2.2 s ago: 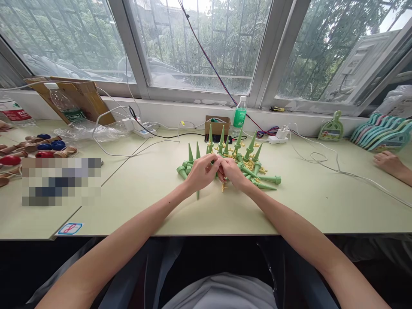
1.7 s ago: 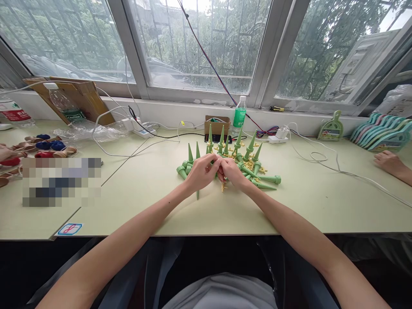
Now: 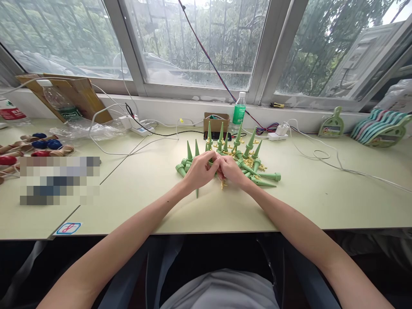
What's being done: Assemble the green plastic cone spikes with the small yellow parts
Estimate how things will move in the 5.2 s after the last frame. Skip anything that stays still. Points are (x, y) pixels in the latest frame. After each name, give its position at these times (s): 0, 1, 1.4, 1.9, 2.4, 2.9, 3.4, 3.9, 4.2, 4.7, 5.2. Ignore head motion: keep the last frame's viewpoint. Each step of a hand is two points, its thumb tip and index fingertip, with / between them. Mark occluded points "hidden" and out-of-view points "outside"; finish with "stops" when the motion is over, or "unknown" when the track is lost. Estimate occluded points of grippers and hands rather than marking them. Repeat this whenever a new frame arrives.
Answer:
left hand: (220, 160)/(216, 166) (220, 160)/(214, 165) (219, 161)/(214, 166) (220, 161)/(213, 165) (220, 161)/(213, 165) (220, 161)/(213, 165) (221, 161)/(214, 166) (221, 161)/(217, 168) (219, 162)/(216, 170) (217, 155)/(214, 155) (212, 150)/(213, 169)
right hand: (214, 155)/(222, 171) (215, 156)/(222, 172) (215, 158)/(222, 172) (215, 157)/(222, 172) (215, 156)/(221, 171) (216, 156)/(222, 173) (216, 157)/(222, 172) (214, 154)/(221, 170) (214, 157)/(221, 170) (222, 146)/(223, 164) (221, 149)/(223, 166)

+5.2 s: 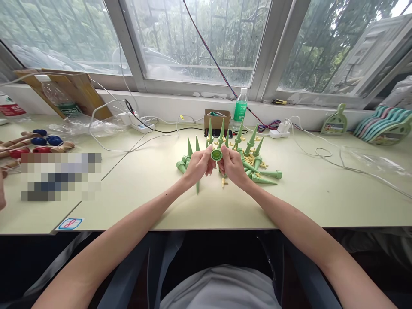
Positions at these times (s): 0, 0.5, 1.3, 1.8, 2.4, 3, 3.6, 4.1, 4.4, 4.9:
green plastic cone spike: (216, 154) (218, 154) (219, 154) (221, 158) (218, 154) (215, 157) (212, 159) (212, 162) (211, 161) (211, 153)
left hand: (213, 147)/(214, 166) (217, 149)/(216, 158) (221, 159)/(218, 159) (218, 162)/(225, 160) (220, 157)/(216, 160) (219, 152)/(218, 157) (215, 150)/(214, 158) (215, 152)/(212, 159) (214, 150)/(212, 158) (211, 145)/(212, 153)
right hand: (222, 146)/(223, 163) (224, 147)/(223, 162) (220, 148)/(225, 165) (219, 149)/(227, 168) (219, 147)/(227, 164) (218, 149)/(223, 164) (214, 153)/(224, 164) (214, 155)/(221, 165) stops

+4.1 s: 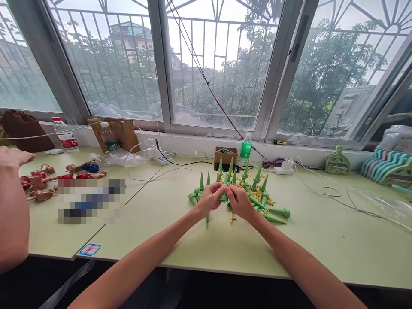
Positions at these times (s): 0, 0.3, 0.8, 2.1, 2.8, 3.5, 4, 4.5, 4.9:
green plastic cone spike: (224, 195) (223, 194) (224, 187) (222, 190) (221, 192) (215, 188) (214, 187) (216, 190) (216, 190)
right hand: (226, 189)/(233, 198) (224, 189)/(232, 197) (224, 190)/(234, 198) (222, 194)/(229, 199) (222, 195)/(227, 201) (230, 183)/(233, 191) (221, 198)/(219, 199) (224, 201)/(218, 205) (226, 200)/(219, 203)

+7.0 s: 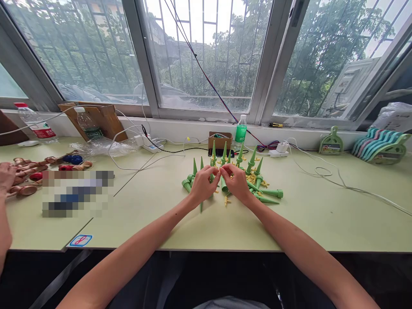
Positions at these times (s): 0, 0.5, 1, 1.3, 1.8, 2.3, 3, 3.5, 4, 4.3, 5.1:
green plastic cone spike: (211, 178) (210, 177) (212, 177) (213, 179) (215, 179) (206, 171) stops
small yellow plastic valve: (220, 170) (219, 170) (220, 169) (221, 170) (220, 171) (218, 174) (215, 176) stops
left hand: (220, 174)/(220, 177) (219, 173)/(219, 177) (220, 175)/(219, 173) (221, 178)/(219, 179) (221, 179)/(220, 184) (217, 168)/(215, 174) (211, 164)/(209, 172) stops
right hand: (221, 169)/(220, 173) (222, 169)/(218, 171) (223, 168)/(221, 172) (225, 168)/(222, 170) (223, 169)/(222, 171) (221, 172)/(220, 175) (219, 176)/(218, 181) (218, 176)/(218, 181) (215, 177)/(215, 181) stops

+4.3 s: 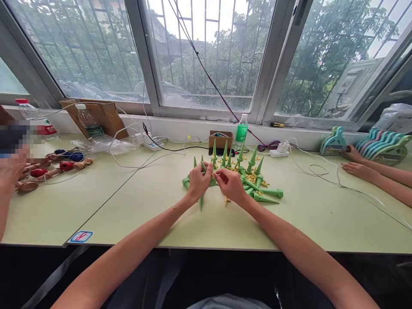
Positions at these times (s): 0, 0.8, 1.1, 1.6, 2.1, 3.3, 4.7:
right hand: (215, 175)/(215, 179) (215, 175)/(215, 177) (216, 174)/(218, 179) (215, 173)/(220, 180) (216, 174)/(221, 181) (217, 171)/(223, 181) (217, 173)/(219, 178)

